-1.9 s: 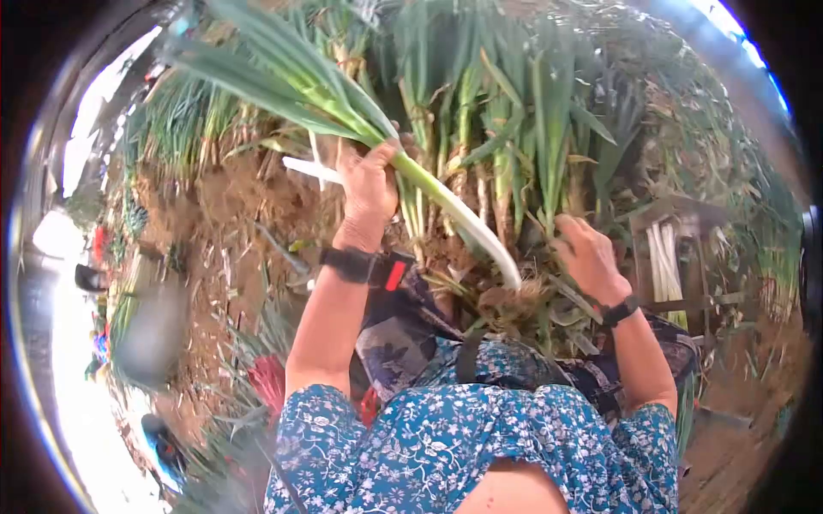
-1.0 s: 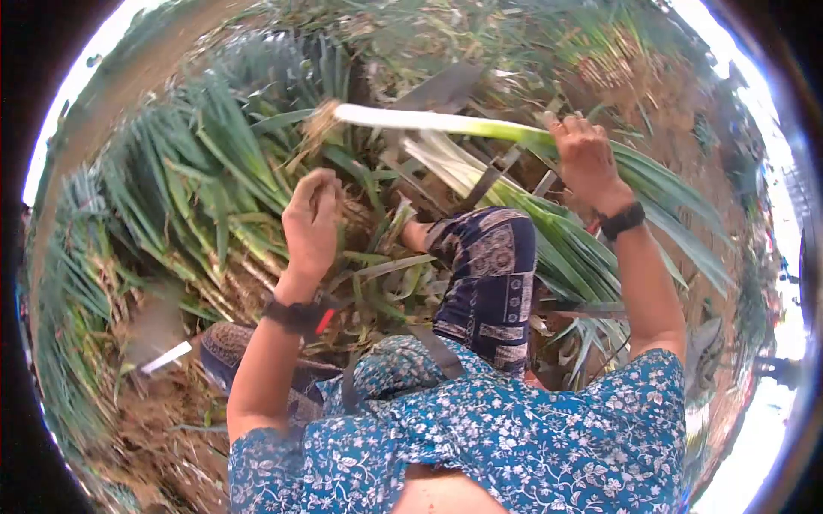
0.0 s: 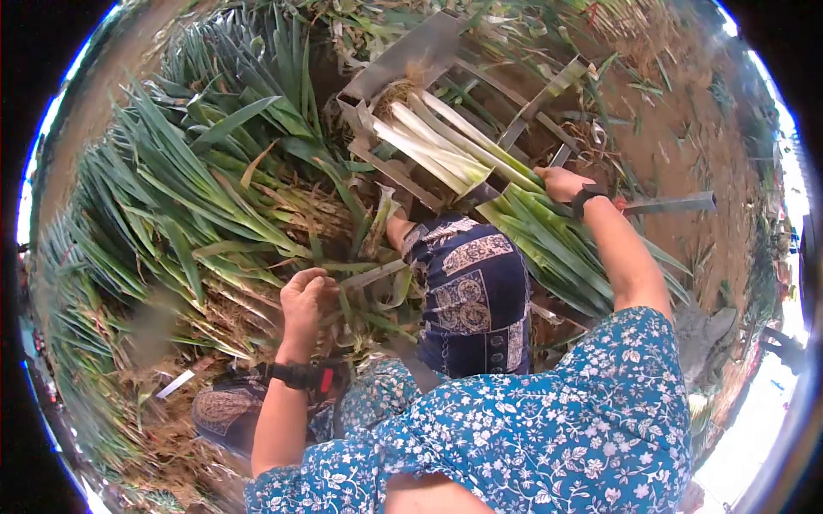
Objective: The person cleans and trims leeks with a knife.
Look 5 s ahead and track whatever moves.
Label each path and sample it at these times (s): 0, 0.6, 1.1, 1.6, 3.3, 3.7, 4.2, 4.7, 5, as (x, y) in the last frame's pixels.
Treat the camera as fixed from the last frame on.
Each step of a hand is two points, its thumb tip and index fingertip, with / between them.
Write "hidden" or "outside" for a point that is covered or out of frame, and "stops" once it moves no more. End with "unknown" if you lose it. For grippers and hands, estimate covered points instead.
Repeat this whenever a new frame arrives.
leek with white stalk: (534, 179) (527, 152) (527, 152) (527, 152) (527, 152) (527, 152) (527, 152) hidden hidden
leek with curved white stalk: hidden hidden hidden (181, 264) (200, 308) (193, 341) (189, 349) (169, 286) (167, 326)
left hand: (320, 278)/(324, 272) (168, 296)/(172, 284) (152, 365)/(151, 354) (154, 382)/(153, 374) (226, 325)/(221, 311) (194, 363)/(196, 343) (184, 364)/(182, 350) (306, 374)/(314, 376) (199, 379)/(204, 369)
right hand: (549, 183)/(537, 173) (553, 151)/(551, 140) (241, 265)/(232, 240) (241, 312)/(251, 311) (309, 350)/(308, 333) (311, 355)/(303, 336) (303, 353)/(292, 339) (277, 336)/(276, 320) (282, 340)/(267, 325)

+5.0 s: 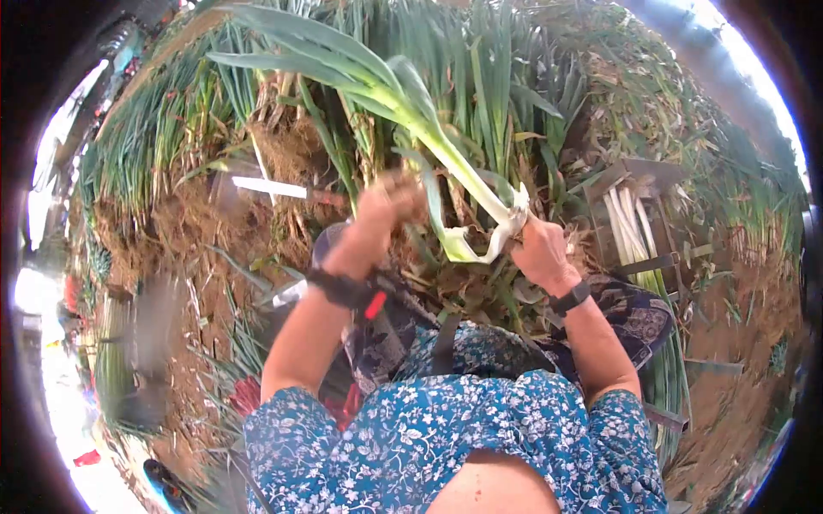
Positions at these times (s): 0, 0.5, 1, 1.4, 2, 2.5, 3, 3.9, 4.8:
leek with curved white stalk: (424, 131) (342, 177) (306, 198) (331, 198) (336, 204) (342, 210) (309, 212) (352, 189) (373, 153)
left hand: (420, 183)/(420, 186) (328, 153)/(331, 157) (261, 167)/(287, 171) (265, 171)/(305, 170) (274, 168)/(309, 171) (259, 178)/(324, 182) (230, 199)/(287, 194) (319, 147)/(342, 144) (357, 145)/(367, 142)
right hand: (509, 237)/(511, 216) (461, 268)/(457, 259) (542, 253)/(543, 249) (443, 249)/(447, 236) (445, 251)/(439, 239) (459, 239)/(463, 236) (551, 268)/(557, 263) (482, 208)/(487, 209) (442, 205)/(451, 160)

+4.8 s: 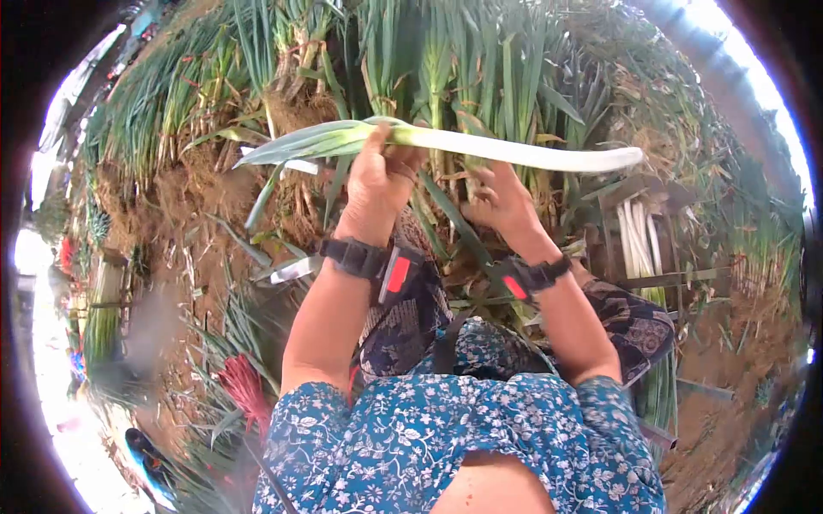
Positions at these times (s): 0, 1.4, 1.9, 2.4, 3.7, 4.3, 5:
leek with curved white stalk: (399, 134) hidden (695, 316) (669, 313) hidden hidden hidden
large leafy leek: hidden hidden hidden hidden (431, 102) (445, 141) (402, 111)
left hand: (384, 124)/(393, 122) (528, 188)/(523, 185) (523, 205)/(520, 203) (568, 249)/(562, 247) (368, 105)/(374, 108) (431, 130)/(432, 127) (461, 310)/(465, 308)

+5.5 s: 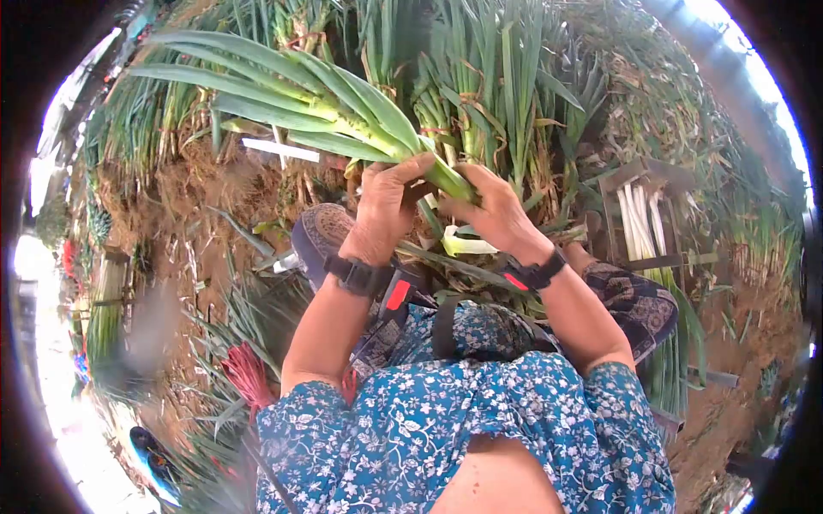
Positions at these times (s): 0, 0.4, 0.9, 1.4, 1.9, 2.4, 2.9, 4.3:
large leafy leek: (431, 167) (315, 158) (302, 148) (319, 154) (363, 154) (399, 163) (378, 157) (351, 174)
left hand: (426, 153)/(422, 142) (309, 150)/(307, 145) (288, 142)/(292, 142) (311, 147)/(306, 143) (344, 139)/(358, 132) (373, 137)/(378, 121) (375, 136)/(366, 132) (336, 167)/(350, 150)
right hand: (450, 195)/(460, 180) (542, 208)/(550, 213) (450, 182)/(453, 157) (550, 230)/(550, 217) (425, 184)/(431, 179) (407, 163)/(405, 156) (412, 188)/(411, 180) (444, 233)/(442, 250)

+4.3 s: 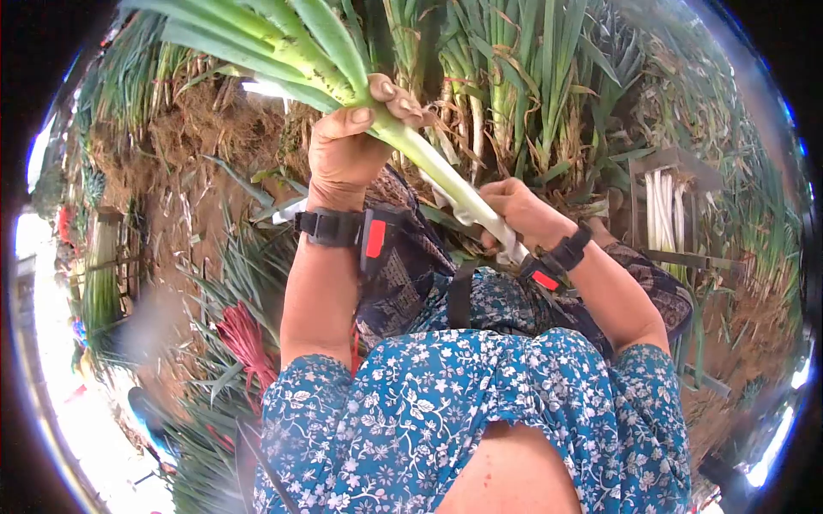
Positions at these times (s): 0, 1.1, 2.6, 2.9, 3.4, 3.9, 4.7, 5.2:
leek with curved white stalk: hidden hidden hidden hidden (699, 284) (699, 284) (699, 284) (693, 303)
large leafy leek: (383, 123) (287, 146) (652, 148) hidden (765, 305) (722, 302) (694, 303) (704, 313)
left hand: (365, 113)/(383, 93) (250, 124)/(265, 138) (565, 165)/(589, 106) (658, 211)/(668, 181) (620, 236)/(618, 226) (690, 226)/(692, 219) (685, 251)/(689, 248) (684, 250)/(698, 255)
right hand: (477, 199)/(472, 218) (518, 200)/(508, 191) (654, 151)/(659, 131) unknown

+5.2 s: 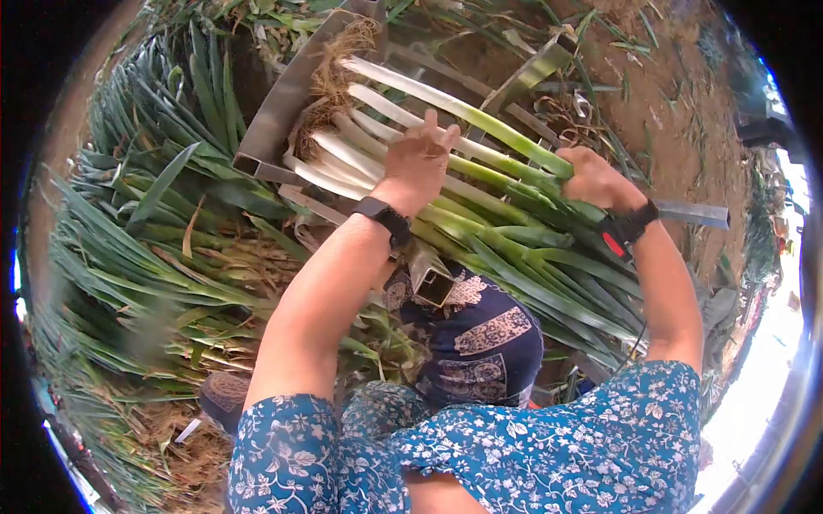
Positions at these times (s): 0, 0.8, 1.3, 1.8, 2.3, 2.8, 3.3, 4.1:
large leafy leek: (550, 161) (522, 163) (504, 174) hidden hidden hidden hidden hidden
bunch of unpeeled leeks: hidden hidden hidden (174, 352) (174, 352) (188, 325) (166, 345) (174, 326)
left hand: (429, 156)/(452, 128) (432, 179)/(446, 161) (420, 207)/(422, 170) (234, 356)/(238, 345) (270, 439)/(264, 421) (238, 447)/(220, 429) (241, 439)/(230, 426) (238, 323)/(241, 321)
right hand: (565, 184)/(557, 169) (523, 178)/(526, 156) (534, 193)/(518, 179) (626, 134)/(620, 122) (231, 358)/(222, 342) (244, 370)/(248, 352) (217, 357)/(222, 347) (196, 362)/(194, 355)

